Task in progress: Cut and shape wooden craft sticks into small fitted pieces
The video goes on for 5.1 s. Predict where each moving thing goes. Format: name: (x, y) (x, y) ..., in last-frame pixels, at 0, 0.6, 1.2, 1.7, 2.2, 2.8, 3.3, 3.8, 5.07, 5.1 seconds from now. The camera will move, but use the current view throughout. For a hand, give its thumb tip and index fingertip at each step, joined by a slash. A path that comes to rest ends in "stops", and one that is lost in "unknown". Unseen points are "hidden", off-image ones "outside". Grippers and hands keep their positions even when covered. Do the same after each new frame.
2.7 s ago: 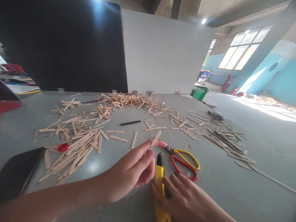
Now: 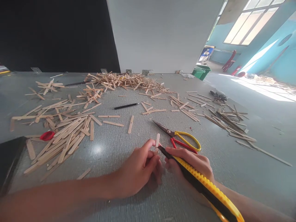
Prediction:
yellow and black utility knife: (200, 182) (202, 181) (203, 172) (199, 183) (202, 185) (206, 181) (204, 184) (202, 184) (212, 181) (212, 181)
notched wooden craft stick: (157, 147) (156, 149) (156, 149) (156, 150) (157, 147) (163, 158) (162, 159) (159, 156) (159, 149) (159, 150)
left hand: (165, 152)/(161, 158) (163, 154)/(162, 156) (164, 153)/(162, 156) (164, 154)/(163, 157) (164, 151)/(165, 151) (163, 160)/(169, 160) (158, 159)/(163, 162) (158, 154)/(160, 157) (163, 152)/(161, 151) (163, 152)/(161, 151)
right hand: (172, 159)/(165, 154) (170, 160)/(164, 156) (169, 155)/(164, 152) (169, 164)/(163, 160) (173, 167)/(166, 156) (175, 153)/(170, 155) (173, 157)/(168, 158) (172, 159)/(166, 156) (177, 163)/(171, 160) (177, 163)/(171, 160)

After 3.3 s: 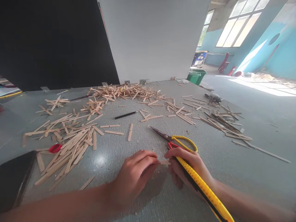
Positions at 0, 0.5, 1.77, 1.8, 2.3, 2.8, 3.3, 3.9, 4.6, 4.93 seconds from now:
yellow and black utility knife: (197, 184) (195, 184) (199, 180) (199, 180) (197, 179) (194, 178) (194, 187) (194, 179) (193, 165) (191, 159)
notched wooden craft stick: (160, 163) (157, 161) (156, 154) (156, 154) (156, 154) (157, 154) (154, 152) (156, 153) stops
left hand: (155, 164)/(161, 166) (155, 159)/(158, 161) (159, 156)/(159, 156) (159, 156)/(159, 156) (159, 159)/(160, 157) (158, 160)/(160, 157) (156, 155)/(157, 153) (158, 156)/(160, 155) (159, 160)/(159, 159) (158, 159)/(159, 159)
right hand: (169, 160)/(165, 162) (167, 163)/(163, 160) (172, 165)/(166, 163) (172, 166)/(166, 163) (169, 165)/(165, 163) (168, 166)/(162, 162) (168, 178)/(160, 171) (167, 167)/(163, 161) (169, 158)/(164, 157) (172, 152)/(164, 152)

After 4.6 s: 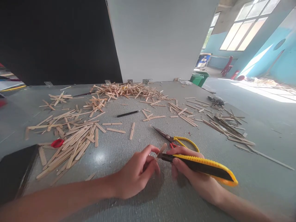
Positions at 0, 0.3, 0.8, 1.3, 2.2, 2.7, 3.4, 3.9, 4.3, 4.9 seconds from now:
yellow and black utility knife: (199, 166) (196, 160) (193, 158) (195, 182) (165, 184) (165, 184) (165, 184) (165, 184) (165, 184) (188, 180)
notched wooden craft stick: (159, 155) (158, 154) (157, 152) (155, 144) (144, 144) (143, 143) (148, 151) (145, 147) (144, 149) (137, 157)
left hand: (161, 160)/(161, 159) (160, 158)/(161, 159) (160, 156)/(159, 157) (149, 140)/(152, 151) (129, 133)/(138, 142) (136, 140)/(144, 151) (142, 148)/(148, 163) (142, 146)/(146, 162) (146, 154)/(142, 166) (141, 159)/(129, 163)
right hand: (172, 158)/(167, 157) (175, 153)/(167, 152) (174, 152)/(167, 153) (169, 163)/(161, 159) (183, 144)/(180, 149) (180, 144)/(176, 143) (180, 144)/(176, 143) (181, 144)/(176, 143) (183, 146)/(175, 140) (175, 164)/(170, 164)

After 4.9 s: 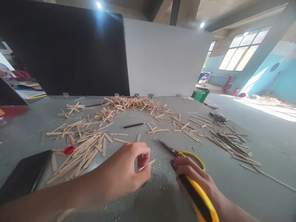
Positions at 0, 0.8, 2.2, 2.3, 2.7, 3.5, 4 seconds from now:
yellow and black utility knife: (193, 191) (202, 182) (194, 190) (194, 190) (193, 191) (194, 195) (192, 187)
notched wooden craft stick: (146, 166) (158, 170) (162, 168) (162, 168) (161, 168) (161, 168) (160, 165)
left hand: (150, 168)/(140, 171) (170, 167)/(166, 174) (171, 176)/(164, 178) (171, 176)/(164, 178) (170, 175)/(164, 177) (171, 174)/(164, 178) (171, 170)/(166, 170)
right hand: (180, 178)/(175, 178) (180, 174)/(175, 167) (177, 184)/(170, 173) (177, 184)/(169, 174) (176, 184)/(168, 174) (174, 184)/(168, 176) (171, 183)/(165, 172)

